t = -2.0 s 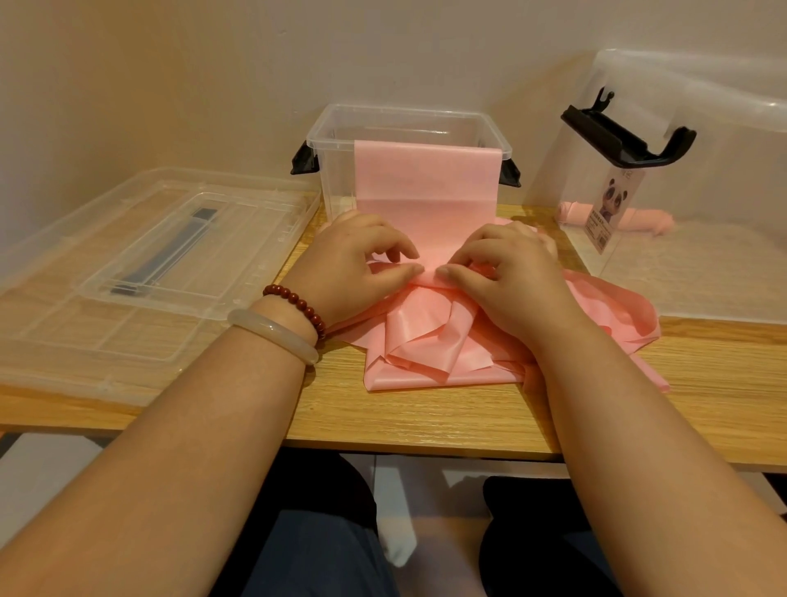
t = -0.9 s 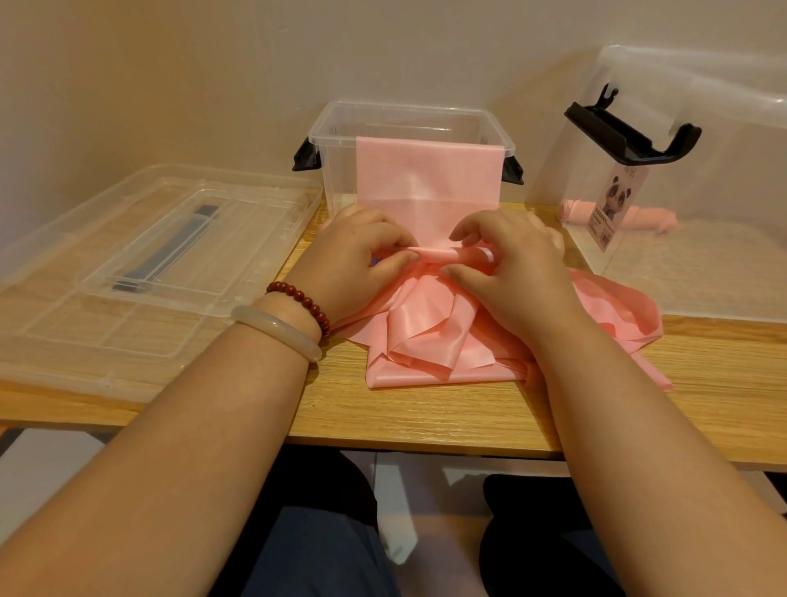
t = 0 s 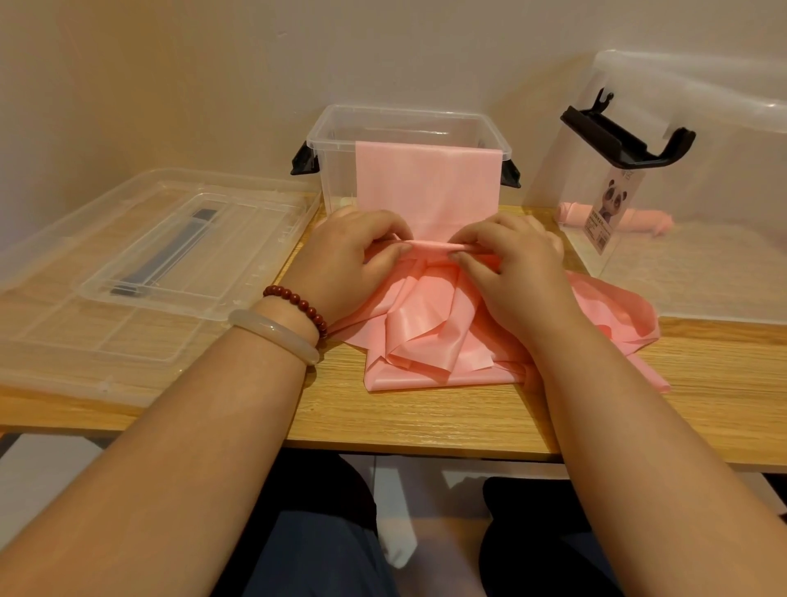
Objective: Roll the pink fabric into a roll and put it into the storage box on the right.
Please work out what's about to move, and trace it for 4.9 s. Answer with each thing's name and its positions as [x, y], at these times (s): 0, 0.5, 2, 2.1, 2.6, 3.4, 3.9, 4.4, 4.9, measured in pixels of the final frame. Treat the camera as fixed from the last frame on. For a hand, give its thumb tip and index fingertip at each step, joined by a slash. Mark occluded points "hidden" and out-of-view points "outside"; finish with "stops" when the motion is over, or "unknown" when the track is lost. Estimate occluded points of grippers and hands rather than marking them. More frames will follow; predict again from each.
left hand: [404, 241]/[408, 237] [406, 254]/[409, 237] [397, 237]/[406, 225] [391, 234]/[404, 228] [394, 242]/[399, 236] [395, 243]/[402, 229] [394, 248]/[404, 226] [401, 258]/[410, 231] [395, 249]/[403, 244]
right hand: [453, 248]/[447, 241] [468, 234]/[460, 234] [464, 232]/[462, 225] [471, 229]/[470, 221] [457, 249]/[472, 215] [475, 236]/[484, 204] [472, 237]/[467, 224] [469, 235]/[459, 232] [445, 257]/[448, 233]

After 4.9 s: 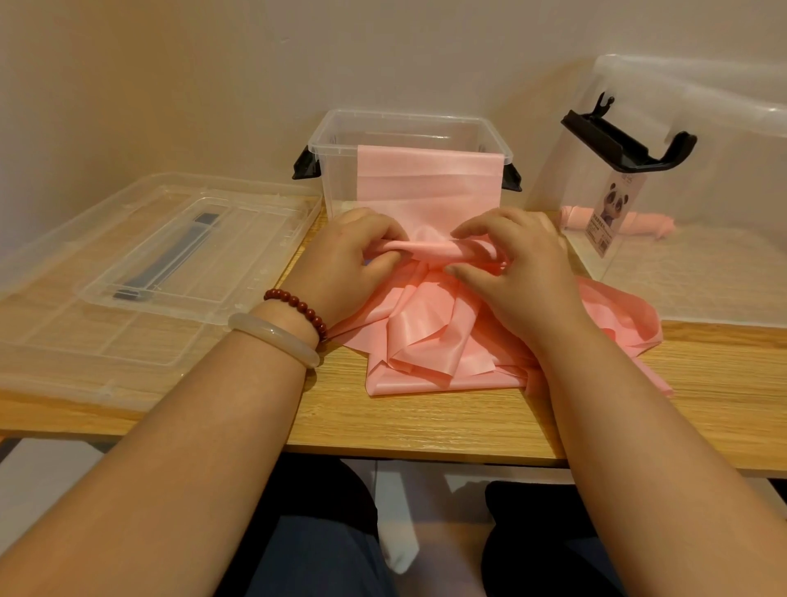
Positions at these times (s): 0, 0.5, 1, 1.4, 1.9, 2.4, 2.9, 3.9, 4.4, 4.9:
left hand: [397, 252]/[405, 248] [407, 256]/[411, 237] [410, 244]/[409, 246] [407, 257]/[415, 230] [407, 250]/[408, 246] [397, 248]/[415, 237] [414, 243]/[416, 239] [411, 240]/[413, 237] [418, 255]/[419, 240] [414, 244]/[415, 232]
right hand: [446, 260]/[450, 236] [463, 240]/[461, 242] [452, 252]/[458, 234] [462, 248]/[465, 244] [460, 243]/[464, 240] [461, 240]/[464, 241] [465, 234]/[461, 230] [439, 252]/[451, 237] [450, 240]/[446, 232] [446, 241]/[441, 236]

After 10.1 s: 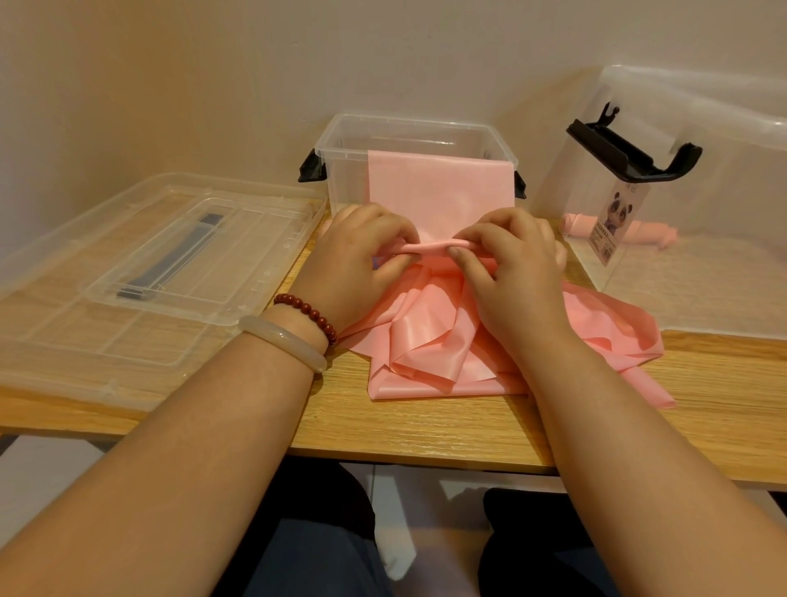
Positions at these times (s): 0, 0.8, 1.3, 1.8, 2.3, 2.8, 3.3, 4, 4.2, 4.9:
left hand: [417, 250]/[415, 242] [417, 243]/[415, 242] [415, 251]/[415, 227] [416, 238]/[412, 229] [408, 233]/[406, 233] [404, 232]/[404, 230] [393, 238]/[399, 211] [385, 223]/[395, 223] [386, 227]/[393, 222] [392, 234]/[399, 222]
right hand: [453, 242]/[451, 239] [453, 239]/[452, 239] [457, 243]/[452, 233] [464, 238]/[462, 229] [464, 244]/[469, 228] [466, 239]/[473, 217] [481, 230]/[478, 223] [483, 230]/[490, 222] [480, 230]/[484, 228] [490, 226]/[492, 227]

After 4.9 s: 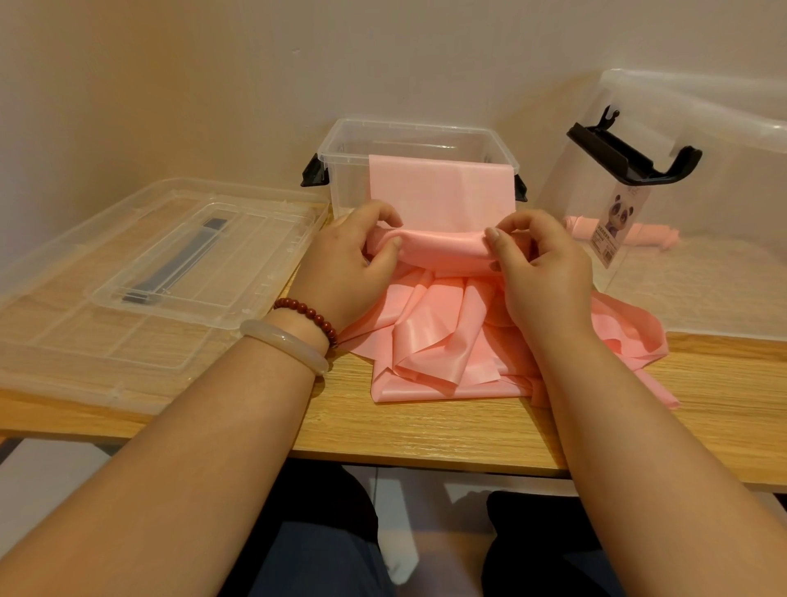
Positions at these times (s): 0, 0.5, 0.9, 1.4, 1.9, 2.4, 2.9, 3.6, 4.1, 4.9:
left hand: [394, 236]/[401, 225] [397, 240]/[396, 215] [397, 238]/[384, 201] [389, 230]/[390, 197] [383, 234]/[397, 196] [391, 228]/[393, 207] [378, 223]/[390, 220] [385, 225]/[395, 220] [379, 232]/[392, 214] [382, 234]/[391, 224]
right hand: [491, 228]/[493, 230] [495, 230]/[494, 217] [499, 229]/[503, 219] [500, 228]/[505, 204] [497, 232]/[494, 214] [501, 227]/[500, 214] [505, 226]/[499, 213] [497, 225]/[490, 212] [499, 225]/[498, 206] [491, 226]/[489, 213]

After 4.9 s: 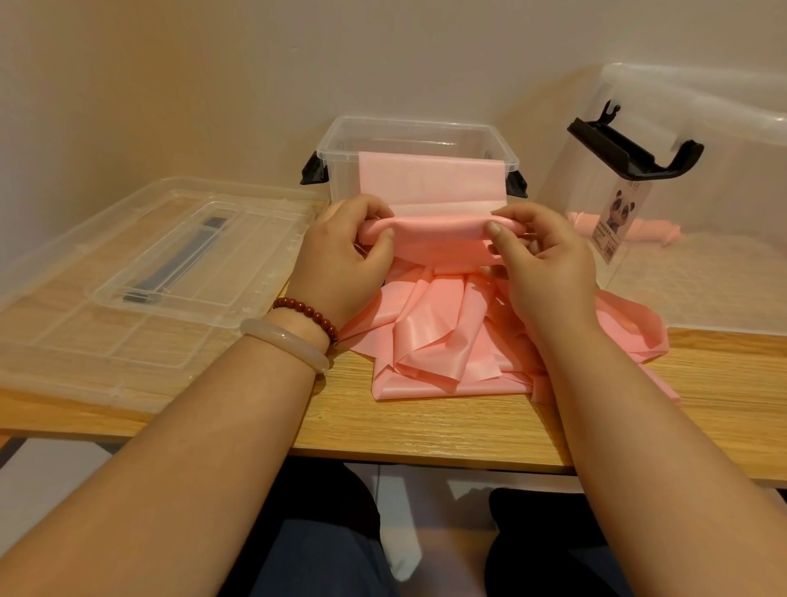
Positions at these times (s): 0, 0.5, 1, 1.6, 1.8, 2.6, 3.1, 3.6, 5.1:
left hand: [383, 232]/[392, 221] [390, 231]/[397, 219] [395, 237]/[408, 217] [375, 230]/[387, 223] [371, 228]/[383, 219] [385, 230]/[402, 206] [387, 219]/[391, 211] stops
right hand: [492, 222]/[489, 210] [500, 220]/[498, 211] [504, 223]/[505, 206] [489, 225]/[493, 217] [489, 226]/[492, 211] [494, 222]/[502, 198] [510, 215]/[507, 203] [504, 218]/[502, 213] [496, 216]/[495, 208]

